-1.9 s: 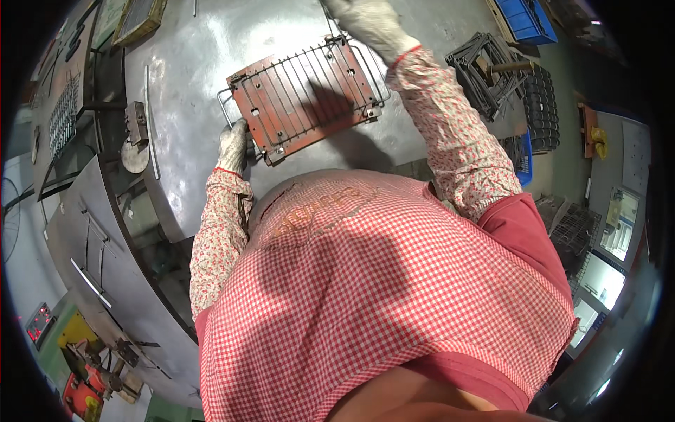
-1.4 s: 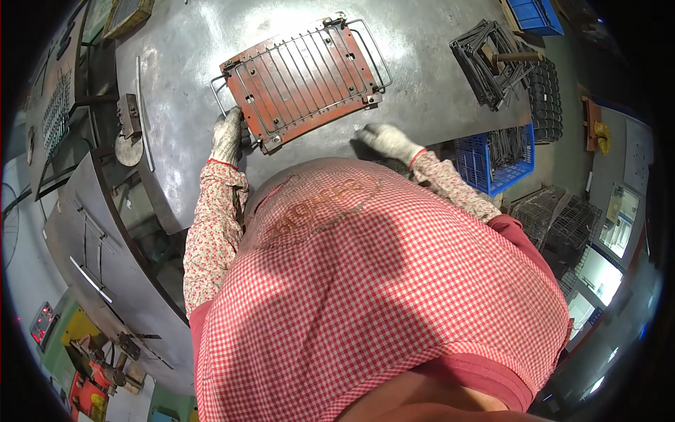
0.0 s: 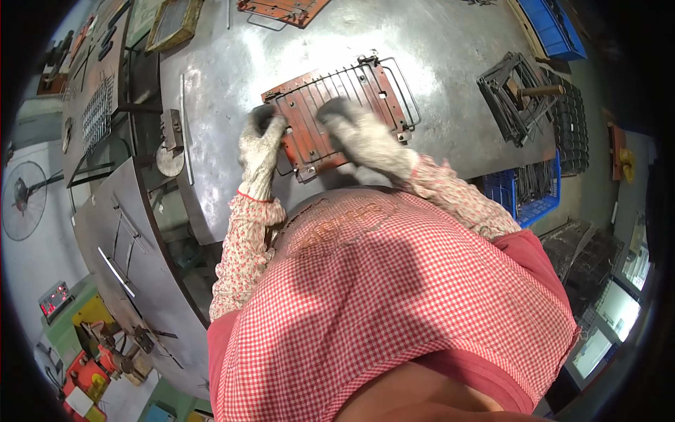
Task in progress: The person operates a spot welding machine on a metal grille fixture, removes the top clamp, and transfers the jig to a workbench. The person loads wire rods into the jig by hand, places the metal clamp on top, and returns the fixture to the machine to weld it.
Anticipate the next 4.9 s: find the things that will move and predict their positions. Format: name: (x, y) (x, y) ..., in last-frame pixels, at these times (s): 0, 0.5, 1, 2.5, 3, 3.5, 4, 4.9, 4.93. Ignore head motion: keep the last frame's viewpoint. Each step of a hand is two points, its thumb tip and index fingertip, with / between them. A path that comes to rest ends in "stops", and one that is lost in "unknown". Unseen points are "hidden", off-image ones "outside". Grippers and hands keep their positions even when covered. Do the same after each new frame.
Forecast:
orange welding jig with handles: (336, 116) (330, 118) (330, 118) (378, 48) (387, 15) stops
orange welding jig with handles: (283, 11) (283, 11) (283, 11) (283, 11) (283, 11) (283, 11) (220, 86) (182, 197) (182, 198)
flat-bar metal clamp frame: (122, 243) (122, 243) (122, 243) (122, 243) (122, 243) (189, 206) (276, 66) (256, 140) (256, 140)
wire rod grille: hidden hidden hidden hidden hidden hidden (262, 70) (256, 148) (256, 148)
rectangular wire frame: (335, 114) (317, 103) (317, 101) (378, 47) (387, 15) (387, 15) (387, 15) hidden hidden
left hand: (280, 117)/(272, 110) (274, 128)/(273, 130) (293, 133)/(261, 131) (359, 111)/(341, 94) (133, 222)/(122, 232) (242, 217)/(239, 206) (254, 112)/(264, 112) (224, 178)/(224, 181) (223, 178)/(224, 181)
right hand: (325, 120)/(325, 112) (353, 107)/(340, 109) (350, 97)/(339, 98) (415, 80)/(410, 85) (322, 127)/(321, 128) (204, 186)/(212, 183) (386, 70)/(388, 69) (299, 116)/(319, 107) (298, 118)/(318, 107)

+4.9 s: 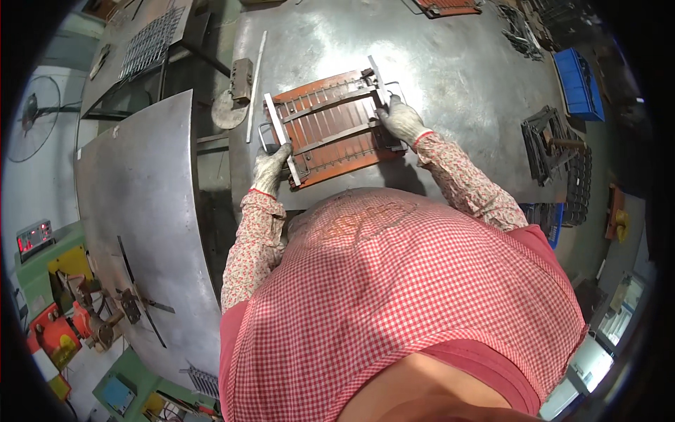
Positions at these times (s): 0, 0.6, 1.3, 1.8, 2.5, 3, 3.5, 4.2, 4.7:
orange welding jig with handles: (330, 127) (339, 125) (249, 160) (238, 187) (245, 159) (245, 155) (233, 218) (205, 222) (228, 188)
flat-bar metal clamp frame: (329, 118) (333, 124) (239, 162) (227, 186) (224, 174) (220, 175) (218, 221) (190, 237) (215, 211)
wire rod grille: (330, 126) (336, 126) (242, 168) (232, 188) (235, 176) (233, 173) (227, 224) (198, 233) (219, 205)
left hand: (289, 145)/(283, 150) (293, 137)/(257, 127) (206, 232)/(204, 233) (211, 256)/(211, 258) (211, 238)/(212, 241) (210, 235)/(212, 237) (206, 282)/(211, 282) (206, 290)/(213, 271) (197, 281)/(193, 290)
right hand: (379, 110)/(395, 107) (390, 100)/(403, 105) (284, 100)/(301, 95) (230, 119)/(243, 105) (234, 102)/(251, 93) (229, 103)/(248, 90) (214, 163)/(230, 138) (178, 165)/(173, 126) (215, 131)/(222, 96)

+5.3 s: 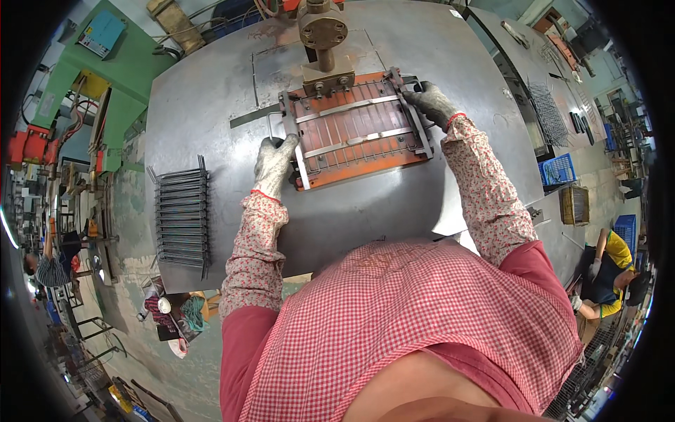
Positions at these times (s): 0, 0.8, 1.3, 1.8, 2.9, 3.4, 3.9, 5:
orange welding jig with handles: (355, 129) (322, 141) (332, 150) (348, 176) (358, 183) (351, 179) (354, 176) (349, 199)
flat-bar metal clamp frame: (353, 123) (319, 133) (331, 146) (402, 148) (438, 16) stops
wire rod grille: (355, 127) (322, 139) (332, 149) (348, 175) (349, 182) (349, 194) (166, 231) hidden
left hand: (296, 137)/(283, 147) (255, 150)/(248, 157) (267, 168)/(261, 175) (279, 139)/(260, 147) (274, 141)/(263, 151) (311, 170)/(314, 164) (152, 257)/(157, 251) (260, 218)/(268, 209)
right hand: (404, 92)/(416, 92) (369, 99)/(388, 94) (382, 116)/(402, 104) (476, 134)/(475, 110) (393, 108)/(397, 107) (401, 97)/(402, 97) (414, 125)/(412, 111) (402, 164)/(405, 162)

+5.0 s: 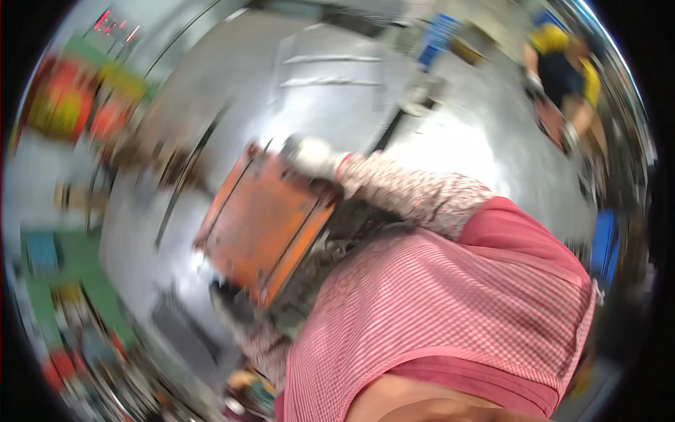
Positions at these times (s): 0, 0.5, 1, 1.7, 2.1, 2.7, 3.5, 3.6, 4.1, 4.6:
orange welding jig with handles: (266, 224) (415, 175) (411, 156) (399, 161) (405, 163) (418, 165) stops
rectangular wire frame: hidden hidden hidden (551, 263) (582, 264) (527, 180) (501, 195) (500, 196) (500, 199) (488, 190)
left hand: (213, 290)/(217, 279) (360, 133)/(359, 142) (368, 101)/(357, 109) (360, 116)/(357, 121) (368, 120)/(369, 128) (382, 118)/(378, 125) (381, 125)/(377, 129) stops
right hand: (286, 160)/(291, 156) (453, 183)/(453, 187) (529, 293)/(527, 301) (560, 295)/(566, 298) (607, 282)/(603, 285) (579, 186)/(570, 180) (540, 160)/(534, 165) (539, 162)/(533, 165) (539, 164)/(536, 167) (522, 151)/(521, 155)

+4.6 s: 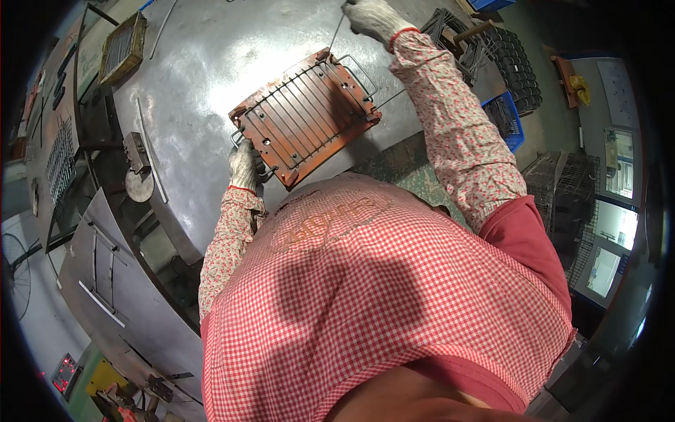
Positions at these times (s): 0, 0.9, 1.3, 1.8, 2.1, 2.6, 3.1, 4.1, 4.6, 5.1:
orange welding jig with handles: (305, 118) (307, 122) (311, 118) (318, 110) (320, 109) (326, 108) (334, 103) (311, 114) (321, 101) (214, 4)
rectangular wire frame: (364, 69) (303, 117) (304, 118) (304, 119) (303, 120) (302, 120) (310, 115) (291, 103) (306, 115) (327, 28)
left hand: (249, 139)/(250, 144) (249, 140)/(249, 148) (242, 149)/(246, 150) (240, 150)/(228, 145) (269, 140)/(268, 143) (263, 141)/(263, 148) (275, 112)/(268, 112) (263, 144)/(235, 149) (271, 163)/(256, 164) (223, 102)/(202, 110)
right hand: (347, 13)/(350, 15) (409, 98)/(404, 100) (382, 124)/(379, 125) (365, 128)/(363, 133) (366, 130)/(364, 136) (362, 132)/(361, 139) (317, 122)/(314, 101) (334, 94)/(325, 90) (360, 143)/(362, 147) (395, 56)/(387, 56)

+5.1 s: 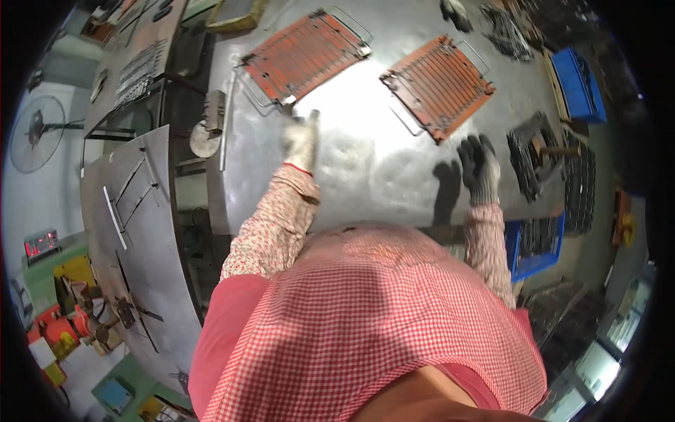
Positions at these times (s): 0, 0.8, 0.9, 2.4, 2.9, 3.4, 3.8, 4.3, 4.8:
orange welding jig with handles: (304, 58) (314, 127) (316, 127) (293, 163) (179, 252) (152, 295) (152, 292) (151, 291) (157, 310)
flat-bar metal clamp frame: (131, 195) (131, 194) (131, 193) (285, 163) (173, 255) (150, 291) (148, 290) (147, 291) (156, 306)
left hand: (316, 111)/(292, 106) (281, 181)/(286, 179) (280, 181)/(285, 179) (259, 197)/(251, 204) (178, 295)/(182, 296) (164, 327)/(170, 328) (162, 325)/(169, 327) (159, 323)/(166, 326) (167, 339)/(173, 340)
right hand: (483, 145)/(476, 140) (151, 171)/(163, 145) (152, 172)/(164, 147) (343, 127)/(357, 120) (192, 197)/(202, 182) (139, 254)/(143, 239) (136, 252)/(141, 240) (134, 250)/(139, 236) (142, 271)/(145, 253)

